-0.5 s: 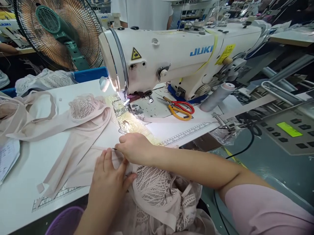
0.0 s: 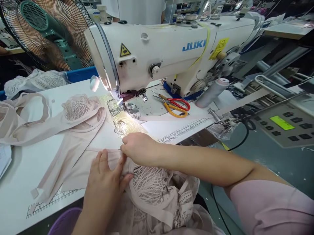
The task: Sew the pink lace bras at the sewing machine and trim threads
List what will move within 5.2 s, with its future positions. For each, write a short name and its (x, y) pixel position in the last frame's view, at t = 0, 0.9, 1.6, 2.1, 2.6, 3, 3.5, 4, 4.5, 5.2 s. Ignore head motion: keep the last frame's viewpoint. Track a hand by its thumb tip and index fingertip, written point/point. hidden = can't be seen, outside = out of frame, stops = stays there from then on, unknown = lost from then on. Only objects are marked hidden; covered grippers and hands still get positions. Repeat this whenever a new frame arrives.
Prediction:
pink lace bra: (140, 183) (142, 182) (143, 183) (146, 182) (145, 178) (146, 180) (148, 180) (146, 180) (136, 180) (137, 178)
small flat metal piece: (116, 149) (124, 147) (121, 150) (134, 147) (144, 143) (130, 148) (132, 150) (141, 146) (123, 149) (125, 153)
left hand: (126, 171)/(122, 155) (133, 167)/(127, 153) (133, 170)/(128, 157) (133, 168)/(131, 154) (132, 169)/(130, 154) (132, 172)/(132, 155) (134, 173)/(133, 157) (128, 171)/(130, 156) (117, 171)/(122, 155) (120, 171)/(124, 156)
right hand: (131, 153)/(129, 155) (130, 149)/(130, 150) (131, 154)/(130, 154) (146, 153)/(143, 156) (147, 148)/(136, 142) (135, 150)/(131, 149) (138, 153)/(139, 155) (148, 149)/(148, 152) (129, 152)/(125, 150) (133, 155)/(130, 155)

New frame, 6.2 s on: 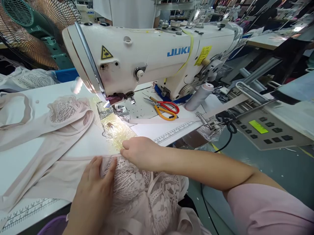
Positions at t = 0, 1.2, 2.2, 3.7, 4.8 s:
pink lace bra: (128, 183) (127, 181) (136, 185) (140, 182) (142, 182)
small flat metal piece: hidden (126, 145) (109, 125) stops
left hand: (107, 176)/(114, 159) (106, 176)/(112, 160) (137, 170)/(131, 156) (143, 169)/(138, 152) (142, 168)/(140, 152)
right hand: (132, 156)/(129, 158) (132, 147)/(129, 149) (135, 153)/(134, 154) (145, 149)/(142, 150) (152, 146)/(148, 148)

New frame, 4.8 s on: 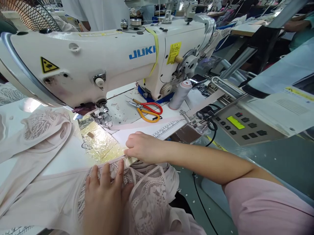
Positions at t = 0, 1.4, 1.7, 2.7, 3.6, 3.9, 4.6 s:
pink lace bra: (123, 195) (121, 197) (121, 195) (113, 203) (110, 204) (112, 201) (115, 196)
left hand: (125, 179)/(121, 162) (119, 181)/(119, 164) (118, 184)/(118, 166) (117, 191)/(109, 176) (99, 196)/(95, 179) (95, 195)/(94, 175) (101, 186)/(100, 169)
right hand: (134, 153)/(131, 156) (131, 121)/(131, 118) (139, 113)/(141, 108) (106, 172)/(108, 172) (103, 168)/(107, 167) (103, 168)/(107, 167) (101, 157)/(105, 156)

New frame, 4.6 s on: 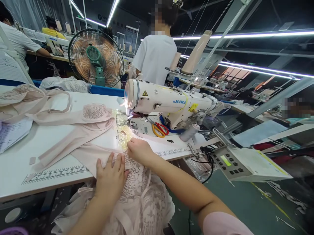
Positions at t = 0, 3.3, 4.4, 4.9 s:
pink lace bra: (130, 181) (128, 178) (133, 164) (134, 156)
left hand: (124, 167)/(125, 157) (120, 161)/(120, 147) (125, 147)/(126, 135) (130, 138)/(129, 129)
right hand: (130, 148)/(130, 149) (212, 198)/(212, 203) (151, 171)/(132, 164) (154, 152)/(135, 156)

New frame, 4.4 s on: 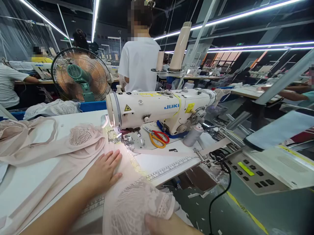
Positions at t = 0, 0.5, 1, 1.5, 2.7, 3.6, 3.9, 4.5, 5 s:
pink lace bra: (130, 199) (129, 188) (133, 188) (134, 191) (123, 175) (115, 169) (114, 170) (111, 168) (111, 164)
left hand: (121, 173)/(121, 155) (125, 159)/(123, 148) (125, 162)/(123, 148) (125, 160)/(124, 147) (119, 153)/(128, 157) (120, 152)/(124, 154) (122, 152)/(124, 155) (122, 154)/(126, 151) (122, 151)/(125, 149)
right hand: (148, 220)/(127, 201) (149, 185)/(129, 190) (148, 214)/(133, 214) unknown

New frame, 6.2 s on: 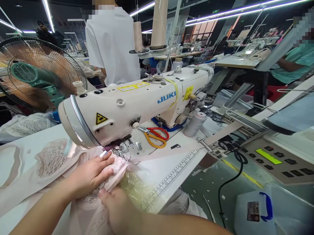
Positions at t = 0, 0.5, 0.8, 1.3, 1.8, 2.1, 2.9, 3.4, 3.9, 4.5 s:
pink lace bra: (94, 196) (107, 208) (118, 211) (120, 211) (118, 209) (110, 210) (111, 215) (105, 204) (103, 203) (101, 203)
left hand: (111, 169)/(114, 160) (102, 195)/(106, 175) (95, 197)/(105, 180) (119, 171)/(115, 160) (118, 169)/(114, 157) (113, 169)/(114, 156) (114, 184)/(119, 185) (107, 172)/(117, 171) (107, 173)/(118, 167) (105, 168)/(116, 163)
right hand: (97, 185)/(91, 201) (106, 217)/(104, 222) (139, 174)/(131, 166) (131, 185)/(129, 186) (129, 183)/(128, 184) (127, 179)/(126, 180) (129, 177)/(134, 181) (123, 169)/(126, 172) (124, 170)/(121, 171) (125, 164)/(120, 166)

